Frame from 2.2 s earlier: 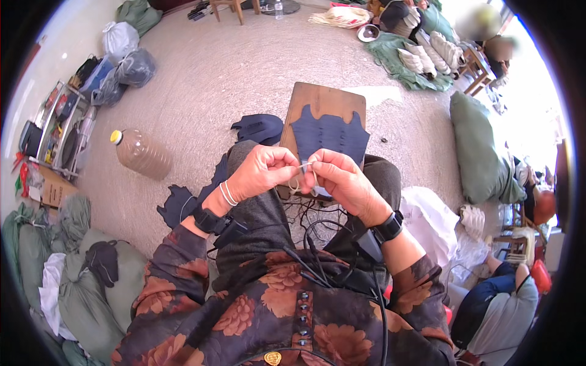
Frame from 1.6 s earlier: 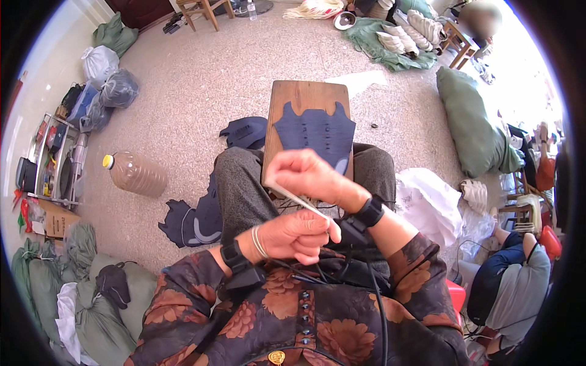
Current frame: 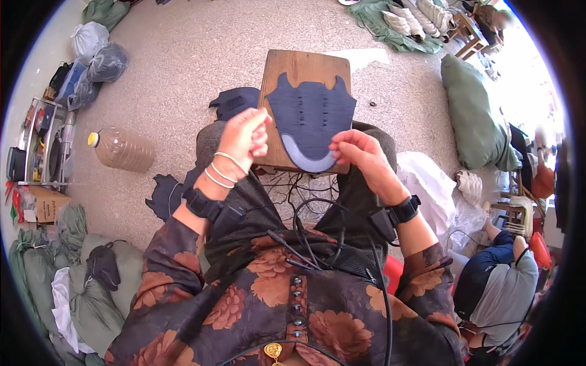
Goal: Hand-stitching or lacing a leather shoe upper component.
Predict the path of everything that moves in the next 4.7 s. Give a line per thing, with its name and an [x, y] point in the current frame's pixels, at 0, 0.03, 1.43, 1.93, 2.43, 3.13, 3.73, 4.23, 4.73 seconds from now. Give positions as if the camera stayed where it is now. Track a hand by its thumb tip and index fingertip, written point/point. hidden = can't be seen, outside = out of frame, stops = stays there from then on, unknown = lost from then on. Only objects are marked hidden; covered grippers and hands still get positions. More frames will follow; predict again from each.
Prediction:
thin black lace cord: hidden hidden [360, 157] [338, 144] [282, 136] [316, 138] [310, 147] [303, 154] [302, 153]
metal lacing needle: [332, 151] [333, 151] hidden hidden [421, 137] hidden hidden hidden hidden
left hand: [263, 110]/[268, 120] [267, 116]/[273, 124] [336, 149]/[332, 162] [237, 136]/[233, 149] [269, 137]/[259, 140] [308, 139]/[309, 133] [295, 142]/[292, 141] [286, 125]/[284, 129] [281, 111]/[291, 120]
right hand: [339, 141]/[332, 138] [340, 143]/[334, 140] [383, 170]/[382, 172] [426, 160]/[419, 164] [427, 138]/[425, 148] [327, 141]/[323, 138] [307, 142]/[306, 142] [322, 136]/[315, 133] [319, 137]/[310, 137]

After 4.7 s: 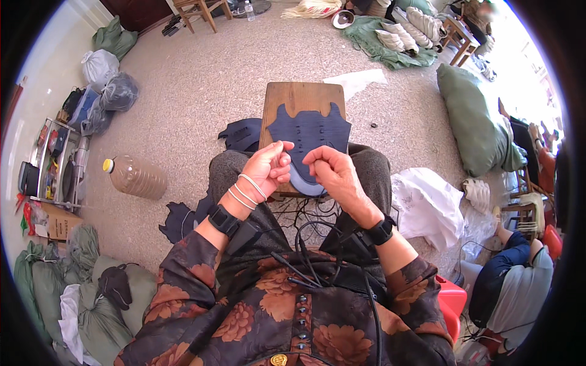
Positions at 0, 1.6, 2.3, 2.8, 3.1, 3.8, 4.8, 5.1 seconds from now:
thin black lace cord: [301, 178] [329, 144] [329, 143] [329, 144] [328, 143] [328, 143] [307, 169] [307, 172]
left hand: [280, 140]/[290, 148] [297, 164]/[295, 163] [297, 164]/[296, 165] [294, 166]/[292, 168] [294, 166]/[292, 167] [295, 162]/[293, 168] [299, 157]/[299, 161] [301, 160]/[300, 165]
right hand: [315, 162]/[307, 162] [313, 166]/[308, 166] [312, 167]/[310, 166] [312, 170]/[310, 168] [309, 172]/[309, 172] [307, 168]/[305, 170] [314, 168]/[313, 169] [313, 169]/[313, 170]

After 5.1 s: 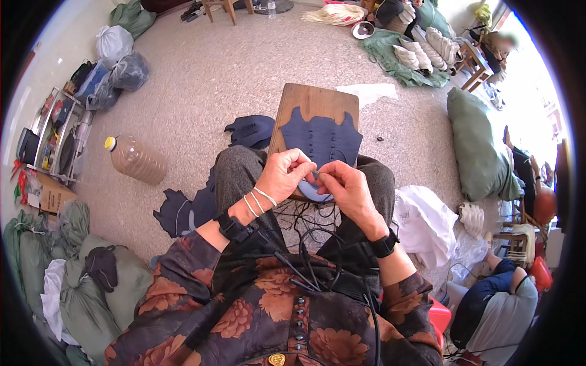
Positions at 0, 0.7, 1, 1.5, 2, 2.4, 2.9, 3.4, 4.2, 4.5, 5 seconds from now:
thin black lace cord: [317, 178] [315, 175] [311, 180] [320, 176] [340, 171] [323, 191] [319, 191] [312, 187] [304, 187] [298, 166] [305, 174]
metal lacing needle: [318, 171] [318, 170] [319, 165] [383, 138] [417, 141] [347, 119] [357, 120] [311, 129] [307, 144] [304, 150] [307, 153]
left hand: [313, 165]/[311, 170] [313, 163]/[310, 168] [316, 156]/[315, 160] [281, 152]/[271, 152] [275, 145]/[271, 145] [302, 111]/[302, 107] [276, 101]/[271, 96] [308, 132]/[306, 131] [295, 170]/[301, 124] [292, 172]/[305, 126] [296, 155]/[297, 155]
right hand: [323, 175]/[323, 177] [323, 173]/[323, 175] [325, 168]/[322, 168] [389, 149]/[382, 142] [423, 152]/[419, 143] [348, 137]/[340, 129] [356, 136]/[348, 129] [309, 141]/[300, 139] [306, 161]/[304, 159] [305, 169]/[303, 164] [314, 159]/[311, 162]

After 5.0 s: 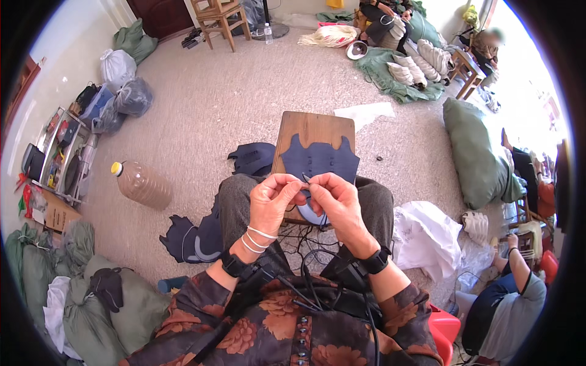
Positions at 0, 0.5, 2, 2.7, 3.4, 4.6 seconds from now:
left hand: [296, 182]/[297, 181] [295, 180]/[297, 183] [301, 186]/[302, 187] [302, 185]/[302, 186] [305, 184]/[302, 188] [307, 184]/[309, 185]
right hand: [312, 184]/[310, 187] [314, 191]/[312, 190] [312, 196]/[313, 194] [315, 192]/[310, 196] stops

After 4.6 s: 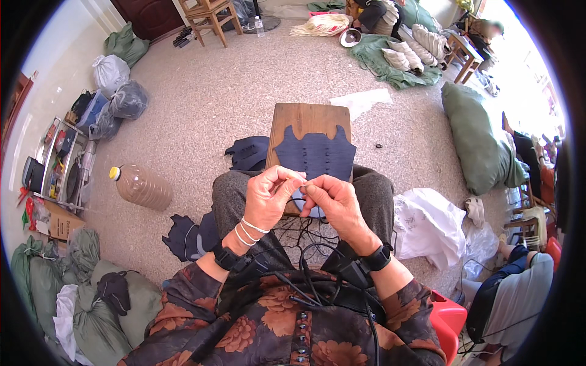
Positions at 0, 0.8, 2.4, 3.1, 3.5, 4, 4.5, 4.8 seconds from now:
metal lacing needle: [305, 181] [313, 181] [316, 175] stops
right hand: [308, 187]/[303, 192] [316, 189]/[312, 189] [317, 192]/[317, 186] [322, 188]/[319, 186] [319, 189]/[316, 187] [316, 192]/[316, 189] stops

